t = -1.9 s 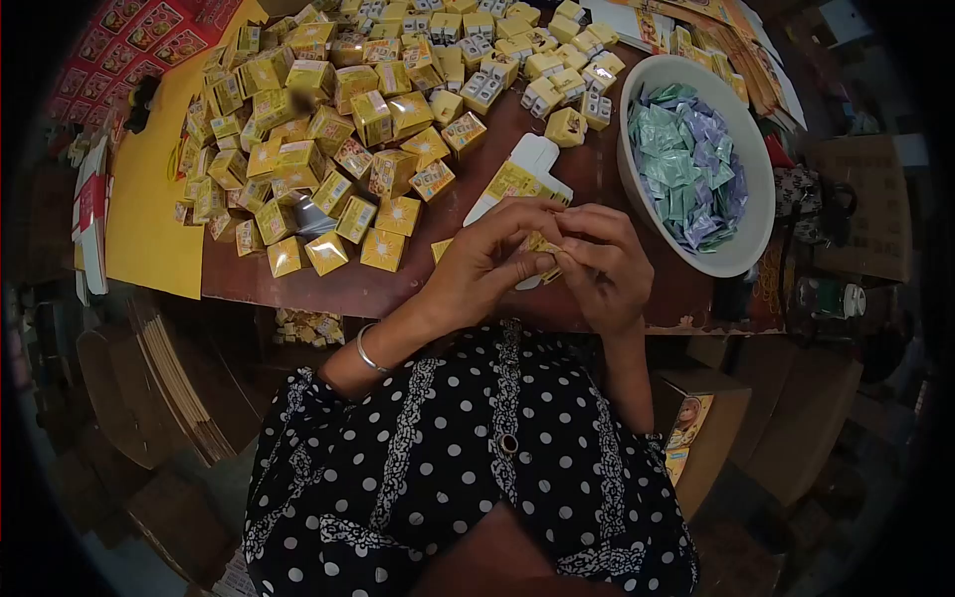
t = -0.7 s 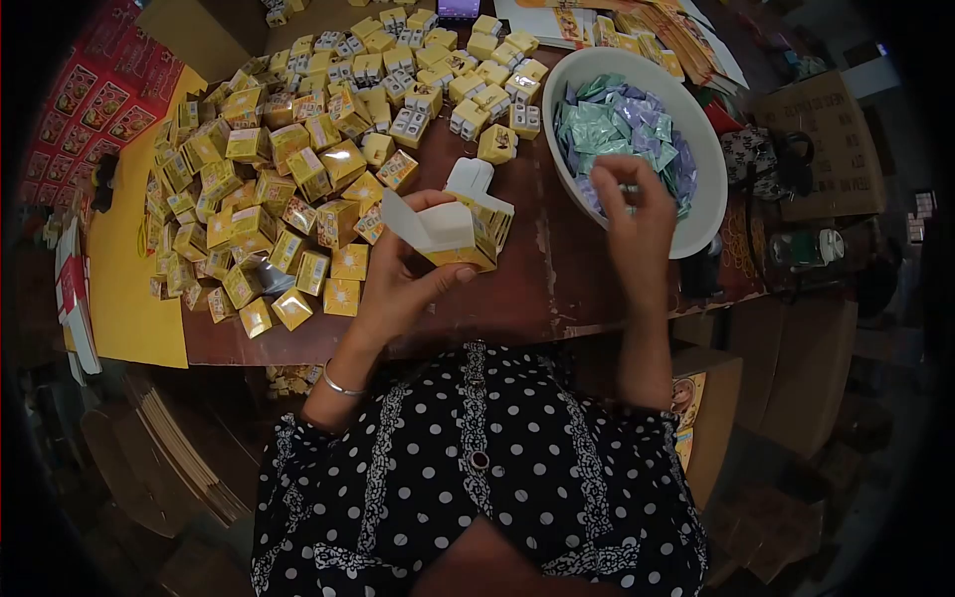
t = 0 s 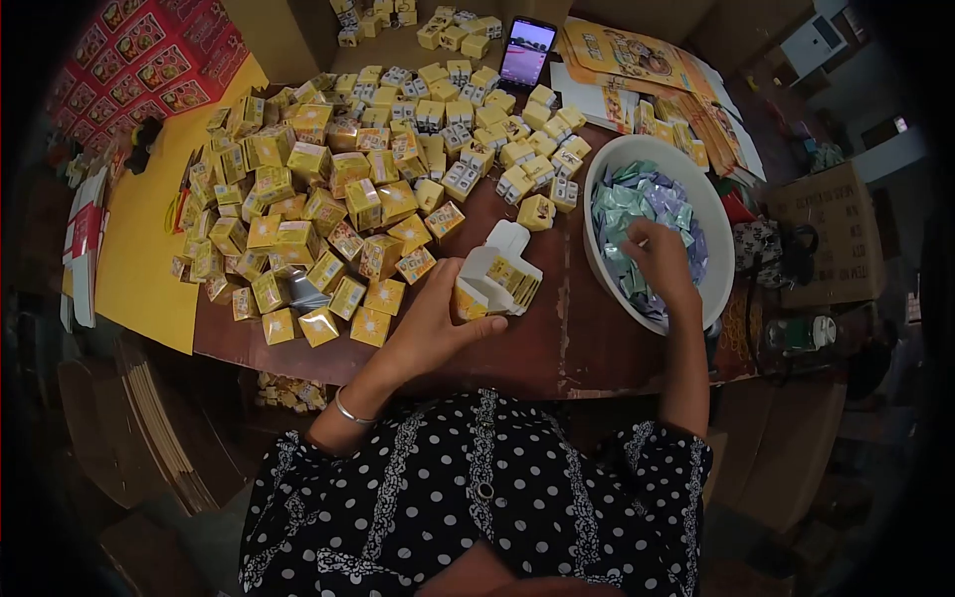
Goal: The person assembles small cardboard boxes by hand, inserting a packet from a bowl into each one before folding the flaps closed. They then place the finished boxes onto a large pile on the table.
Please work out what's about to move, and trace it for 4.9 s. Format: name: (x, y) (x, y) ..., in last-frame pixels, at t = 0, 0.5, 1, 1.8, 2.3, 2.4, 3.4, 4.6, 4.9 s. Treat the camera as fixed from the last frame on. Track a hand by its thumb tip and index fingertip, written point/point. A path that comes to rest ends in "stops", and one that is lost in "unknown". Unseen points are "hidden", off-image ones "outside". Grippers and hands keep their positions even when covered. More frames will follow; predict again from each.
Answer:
small yellow cardboard box: (483, 291) (505, 291) (515, 293) (528, 310) (521, 334) (520, 331) (518, 322) (437, 279) (418, 269)
green foil packet: hidden (624, 275) (532, 297) (522, 308) hidden hidden hidden hidden hidden
left hand: (504, 323)/(481, 261) (505, 328)/(507, 273) (511, 329)/(503, 271) (511, 345)/(517, 279) (515, 347)/(523, 311) (516, 345)/(515, 302) (517, 338)/(515, 291) (484, 282)/(462, 233) (510, 299)/(487, 234)
right hand: (625, 253)/(636, 244) (637, 269)/(635, 259) (557, 284)/(557, 283) (564, 333)/(567, 257) (523, 330)/(519, 282) (515, 330)/(515, 287) (532, 307)/(535, 303) (552, 297)/(557, 275) (553, 303)/(560, 283)

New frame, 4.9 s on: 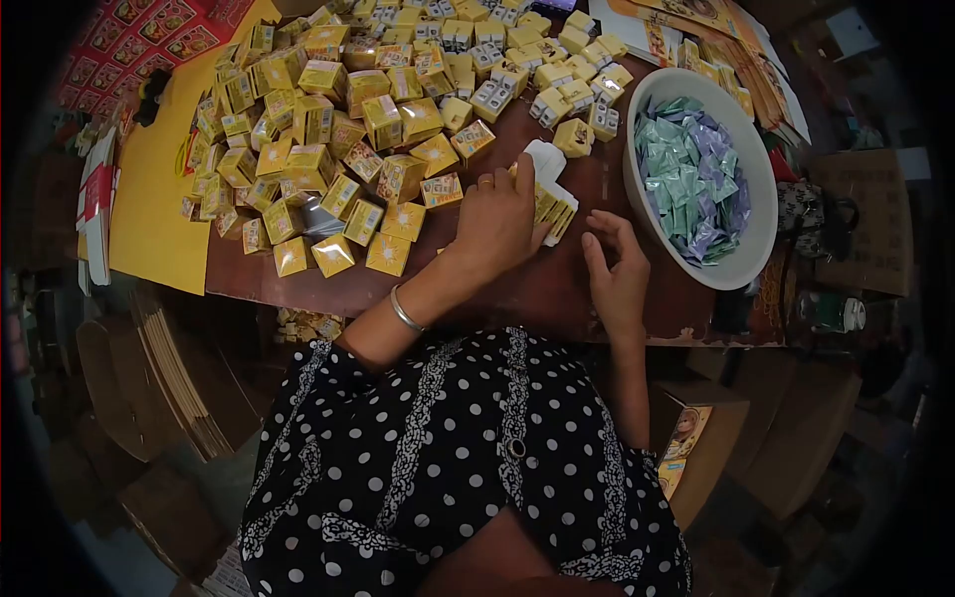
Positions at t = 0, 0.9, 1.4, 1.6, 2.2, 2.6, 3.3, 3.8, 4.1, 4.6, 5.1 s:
small yellow cardboard box: (543, 203) (579, 247) (563, 267) (555, 265) (540, 257) (548, 263) (550, 266) (556, 212) (516, 214) (521, 214) (556, 220)
left hand: (542, 229)/(519, 156) (558, 291)/(580, 228) (553, 289)/(563, 255) (550, 281)/(546, 238) (551, 276)/(551, 222) (556, 281)/(557, 225) (558, 283)/(563, 235) (562, 254)/(524, 169) (516, 225)/(507, 166) (523, 241)/(524, 185) (559, 263)/(551, 186)
right hand: (590, 235)/(598, 214) (578, 264)/(603, 200) (569, 260)/(562, 224) (556, 261)/(550, 232) (562, 256)/(569, 242) (572, 245)/(580, 245) (567, 258)/(576, 253) (587, 228)/(588, 236) (674, 197)/(679, 188) (655, 212)/(657, 202) (626, 198)/(634, 193)

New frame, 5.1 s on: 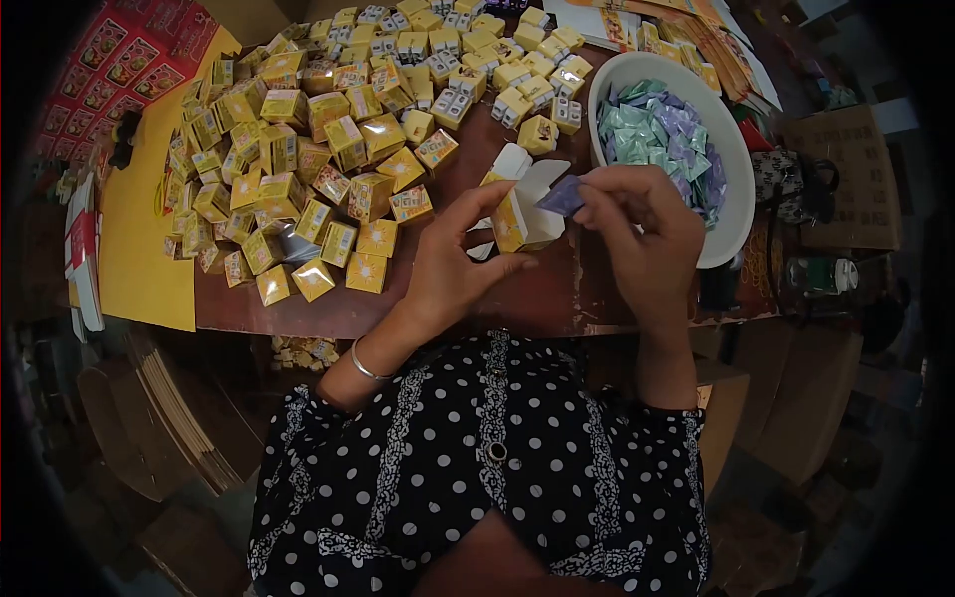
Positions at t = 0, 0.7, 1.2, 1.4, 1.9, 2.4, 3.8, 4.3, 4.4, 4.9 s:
small yellow cardboard box: (521, 221) (535, 238) (537, 274) (538, 249) (528, 249) (532, 256) (316, 64) stops
small yellow cardboard box: (498, 181) (498, 181) (498, 181) (498, 181) (498, 181) (498, 181) (520, 205) (537, 236) (542, 250) (528, 274)
purple foil packet: (561, 197) (535, 229) hidden hidden hidden hidden hidden hidden hidden hidden
left hand: (531, 263)/(514, 187) (531, 278)/(521, 194) (532, 291)/(542, 249) (527, 273)/(511, 228) (533, 276)/(517, 220) (533, 270)/(531, 221) (526, 228)/(499, 159) (544, 270)/(543, 190) (543, 278)/(547, 203) (527, 286)/(540, 252)
right hand: (586, 190)/(594, 184) (583, 246)/(589, 174) (542, 273)/(532, 217) (545, 263)/(532, 221) (541, 257)/(542, 236) (545, 252)/(547, 238) (576, 239)/(579, 202) (538, 259)/(562, 198) (545, 259)/(568, 198) (537, 271)/(532, 223)

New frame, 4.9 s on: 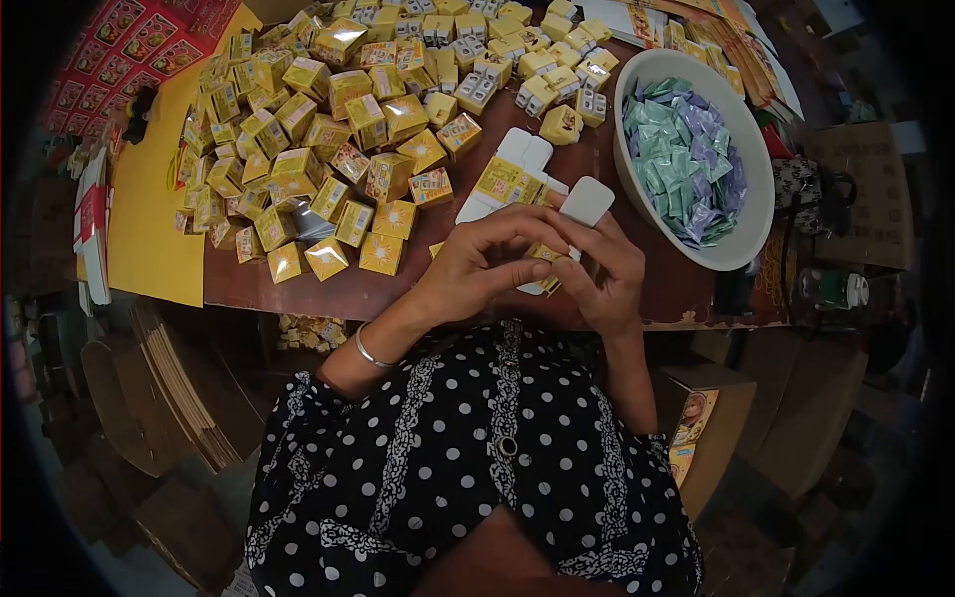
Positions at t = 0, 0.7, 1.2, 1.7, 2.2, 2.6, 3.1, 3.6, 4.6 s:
small yellow cardboard box: (549, 263) (539, 244) (551, 252) (550, 255) (563, 256) (558, 256) (553, 252) (538, 204) (553, 207)
left hand: (547, 275)/(563, 241) (549, 261)/(542, 210) (554, 268)/(553, 211) (551, 264)/(563, 226) (560, 295)/(579, 220) (557, 287)/(575, 218) (543, 281)/(570, 214) (541, 243)/(521, 170) (552, 248)/(551, 180)
right hand: (558, 261)/(556, 211) (559, 247)/(561, 221) (576, 236)/(582, 235) (563, 250)/(580, 239) (587, 238)/(594, 225) (586, 242)/(587, 226) (588, 256)/(583, 224) (575, 243)/(585, 230) (608, 191)/(608, 181)

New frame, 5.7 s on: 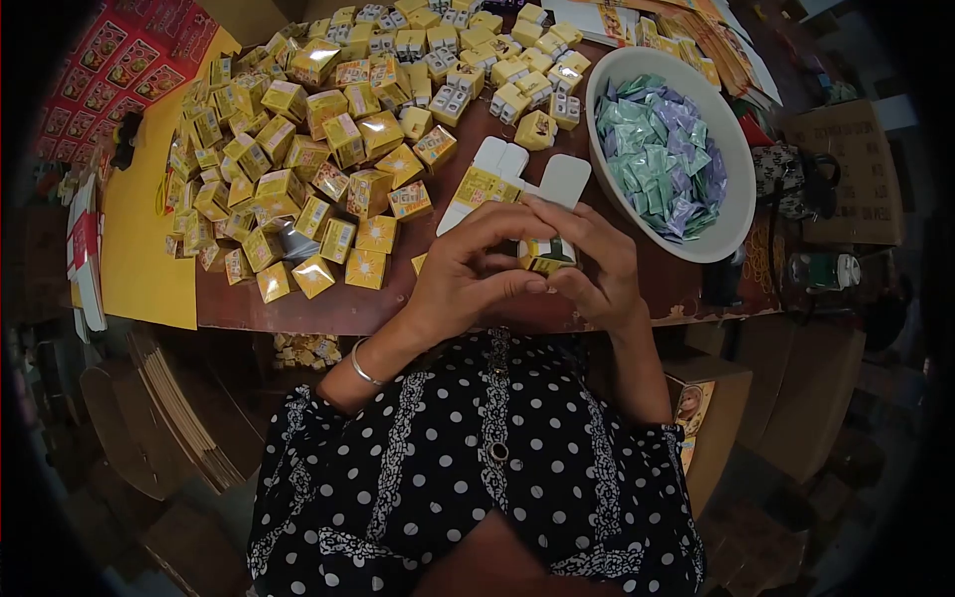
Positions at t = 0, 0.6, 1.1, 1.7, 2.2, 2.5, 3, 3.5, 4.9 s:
small yellow cardboard box: (548, 249) (533, 243) (536, 245) (536, 250) (535, 254) (528, 252) (312, 134) stops
small yellow cardboard box: (486, 190) (486, 190) (486, 190) (486, 190) (486, 190) (486, 190) (486, 190) (510, 196) (525, 256)
left hand: (537, 281)/(547, 231) (532, 264)/(512, 210) (536, 268)/(524, 209) (533, 270)/(518, 213) (530, 262)/(523, 213) (522, 260)/(525, 231) (327, 138)/(300, 112) (507, 216)/(476, 161) (520, 275)/(521, 227)
right hand: (542, 285)/(541, 205) (536, 261)/(532, 221) (547, 234)/(542, 210) (551, 218)/(545, 213) (546, 236)/(545, 230) (543, 249)/(541, 226) (600, 217)/(594, 191) (575, 227)/(572, 209) (525, 266)/(526, 226)

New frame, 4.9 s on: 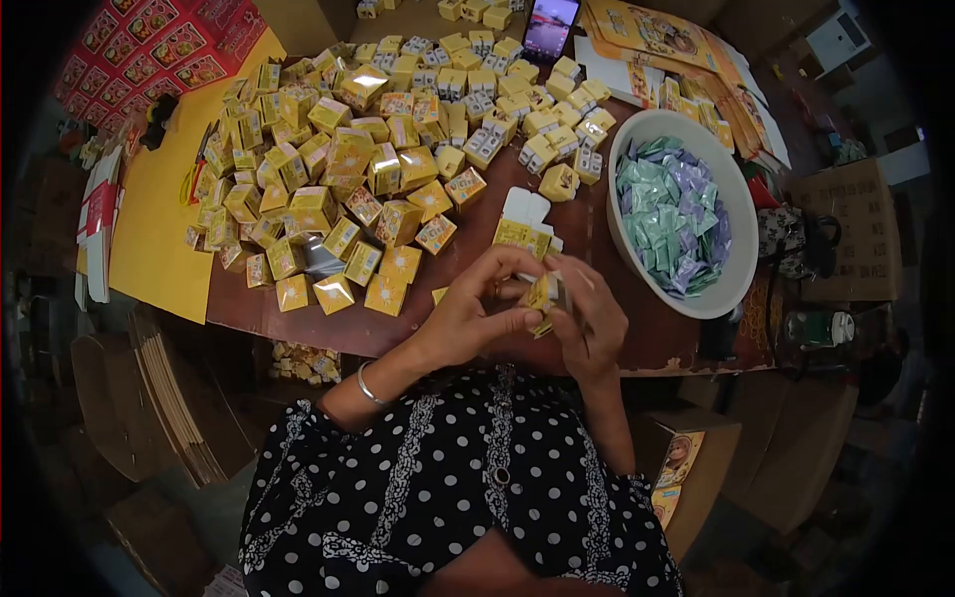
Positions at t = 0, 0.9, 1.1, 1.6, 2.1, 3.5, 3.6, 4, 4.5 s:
small yellow cardboard box: (543, 300) (547, 305) (545, 304) (541, 305) (541, 309) (557, 313) (568, 289) (528, 268) (563, 280)
left hand: (537, 317)/(542, 273) (542, 319)/(549, 266) (541, 315)/(550, 267) (542, 314)/(555, 275) (541, 321)/(553, 286) (541, 336)/(548, 235) (541, 320)/(527, 212) (528, 297)/(527, 239) (549, 315)/(556, 258)
right hand: (542, 309)/(547, 273) (567, 288)/(572, 287) (567, 285)/(572, 287) (561, 292)/(572, 292) (559, 302)/(567, 297) (577, 324)/(583, 285) (583, 314)/(592, 280) (700, 258)/(707, 250) (660, 264)/(663, 257)

